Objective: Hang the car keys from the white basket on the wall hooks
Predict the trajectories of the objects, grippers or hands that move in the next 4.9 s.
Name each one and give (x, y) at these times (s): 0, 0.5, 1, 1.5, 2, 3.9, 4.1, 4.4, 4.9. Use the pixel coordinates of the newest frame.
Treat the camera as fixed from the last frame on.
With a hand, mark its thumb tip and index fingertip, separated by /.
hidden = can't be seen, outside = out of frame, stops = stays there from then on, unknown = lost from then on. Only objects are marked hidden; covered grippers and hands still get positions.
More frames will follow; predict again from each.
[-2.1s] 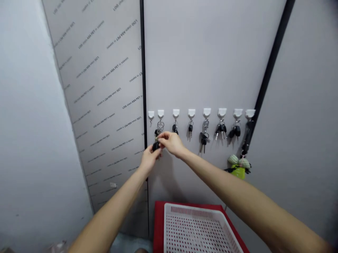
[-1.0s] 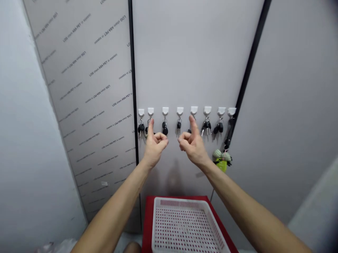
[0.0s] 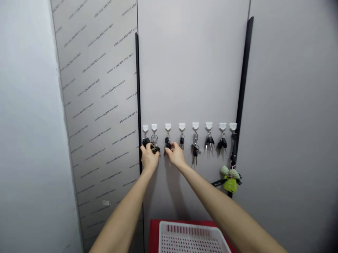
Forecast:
large key bunch with olive round charm: (154, 146) (151, 137) (156, 141) (160, 163) (192, 252) (198, 250) stops
black keys on long metal clip: (195, 148) (195, 148) (195, 148) (195, 148) (195, 148) (193, 202) (195, 249) hidden hidden
small black key set: (182, 141) (182, 141) (182, 141) (182, 141) (182, 141) hidden hidden outside outside
bunch of several black keys: (209, 141) (209, 141) (209, 141) (209, 141) (209, 141) (209, 141) (209, 141) (209, 141) (211, 127)
pair of black keys on ring: (222, 143) (222, 143) (222, 143) (222, 143) (222, 143) (222, 143) (222, 143) (222, 143) (232, 129)
black car keys on ring: (168, 143) (165, 132) (183, 207) (203, 248) (203, 248) hidden hidden hidden hidden
black car keys on ring: (146, 142) (145, 122) (154, 119) (157, 141) (185, 242) hidden hidden hidden hidden
left hand: (157, 152)/(152, 146) (147, 126)/(145, 126) (154, 126)/(152, 126) (159, 151)/(157, 153) outside unknown
right hand: (167, 149)/(168, 147) (164, 129)/(164, 133) (186, 208)/(184, 214) (187, 166)/(184, 161) (181, 142)/(184, 137) (198, 199)/(194, 201) outside/(200, 248) (224, 160)/(220, 152) (235, 130)/(233, 126)

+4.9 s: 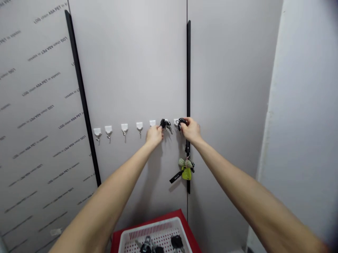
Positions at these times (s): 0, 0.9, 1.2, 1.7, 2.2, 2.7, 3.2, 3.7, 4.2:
keychain with black strap and neon green charm: (186, 164) (183, 166) (182, 155) (168, 206) (165, 251) (165, 251) (165, 251) (168, 249) (157, 229)
left hand: (161, 128)/(163, 133) (142, 250)/(147, 238) (134, 249)/(138, 244) (132, 231)/(137, 227) (130, 205)/(133, 208) (141, 159)/(148, 178) (152, 198)/(151, 211) (165, 252)/(168, 248) (157, 208)/(156, 207)
right hand: (181, 125)/(180, 121) (184, 154)/(185, 148) (187, 132)/(186, 135) (167, 174)/(168, 177) (146, 214)/(152, 227) (162, 158)/(160, 177) (153, 208)/(163, 215) (173, 232)/(167, 230) (161, 222)/(158, 221)

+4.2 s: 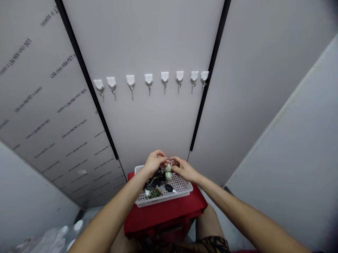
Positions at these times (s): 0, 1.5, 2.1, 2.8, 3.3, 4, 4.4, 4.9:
keychain with black strap and neon green charm: (168, 171) (172, 172) (206, 125) (195, 126) (198, 123) stops
left hand: (168, 158)/(167, 157) (172, 145)/(171, 141) (183, 110)/(184, 108) (165, 158)/(167, 158) (154, 179)/(154, 172) (148, 174)/(152, 169) (149, 164)/(149, 158) (167, 144)/(168, 140)
right hand: (171, 167)/(168, 167) (173, 150)/(168, 148) (212, 86)/(209, 97) (205, 95)/(203, 99) (164, 170)/(161, 169) (160, 177)/(155, 171) (156, 171)/(150, 170) (175, 138)/(176, 140)

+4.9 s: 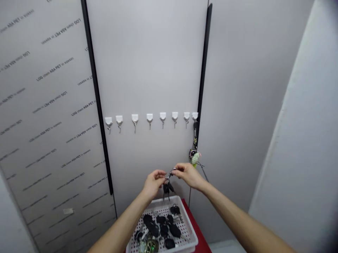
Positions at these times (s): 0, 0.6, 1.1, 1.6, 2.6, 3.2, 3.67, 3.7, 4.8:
black keys on long metal clip: (167, 186) (183, 137) stops
small black key set: (175, 210) (175, 210) (175, 210) (172, 211) (172, 130) stops
left hand: (165, 179)/(166, 174) (185, 155)/(183, 143) (155, 213)/(158, 202) (157, 225)/(160, 216) (172, 136)/(172, 129) (156, 186)/(158, 180) (155, 229)/(160, 221) (155, 228)/(159, 220) (158, 138)/(159, 136)
right hand: (172, 172)/(174, 175) (186, 123)/(188, 123) (177, 193)/(172, 187) (173, 206)/(169, 206) (177, 124)/(176, 123) (174, 177)/(170, 172) (166, 226)/(164, 227) (166, 224)/(164, 225) (164, 129)/(163, 132)

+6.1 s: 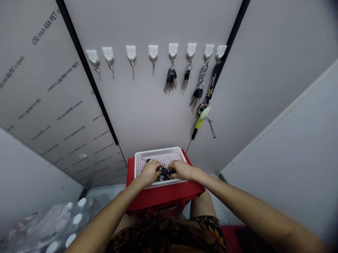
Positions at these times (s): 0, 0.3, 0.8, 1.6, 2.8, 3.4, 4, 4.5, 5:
pair of black keys on ring: (168, 172) (166, 172) (155, 113) (152, 82) stops
black car keys on ring: hidden hidden (150, 164) (150, 164) (140, 122) (129, 72) (134, 81) stops
left hand: (159, 173)/(164, 170) (156, 168)/(163, 162) (157, 113)/(158, 112) (152, 114)/(153, 112) (142, 122)/(145, 125) (120, 73)/(123, 69) (142, 140)/(145, 137) (152, 175)/(152, 174) (146, 173)/(150, 171)
right hand: (172, 177)/(169, 174) (167, 162)/(166, 165) (157, 106)/(157, 106) (161, 95)/(157, 89) (145, 115)/(143, 118) (130, 55)/(126, 57) (151, 140)/(147, 138) (161, 176)/(156, 173) (157, 168)/(158, 170)

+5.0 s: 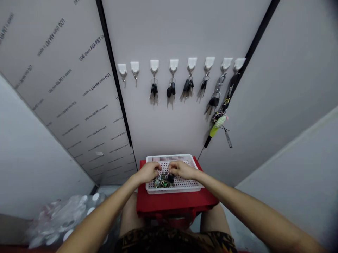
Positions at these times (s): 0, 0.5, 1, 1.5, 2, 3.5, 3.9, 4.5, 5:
large key bunch with olive round charm: (163, 181) (158, 179) (160, 157) (140, 111) (134, 97) (137, 100) stops
black car keys on ring: (171, 179) (175, 169) (177, 171) (177, 171) (177, 171) (127, 97) (123, 87) (125, 91) (125, 91)
left hand: (158, 175)/(162, 174) (157, 169)/(159, 172) (159, 155)/(159, 150) (140, 93)/(138, 90) (129, 78)/(133, 78) (131, 97)/(131, 102) (123, 78)/(122, 84) (140, 122)/(139, 130) (169, 84)/(176, 111)
right hand: (170, 172)/(171, 174) (177, 163)/(175, 164) (163, 151)/(163, 154) (142, 98)/(143, 101) (137, 84)/(135, 84) (132, 97)/(130, 97) (122, 85)/(119, 87) (158, 125)/(160, 136) (204, 82)/(199, 108)

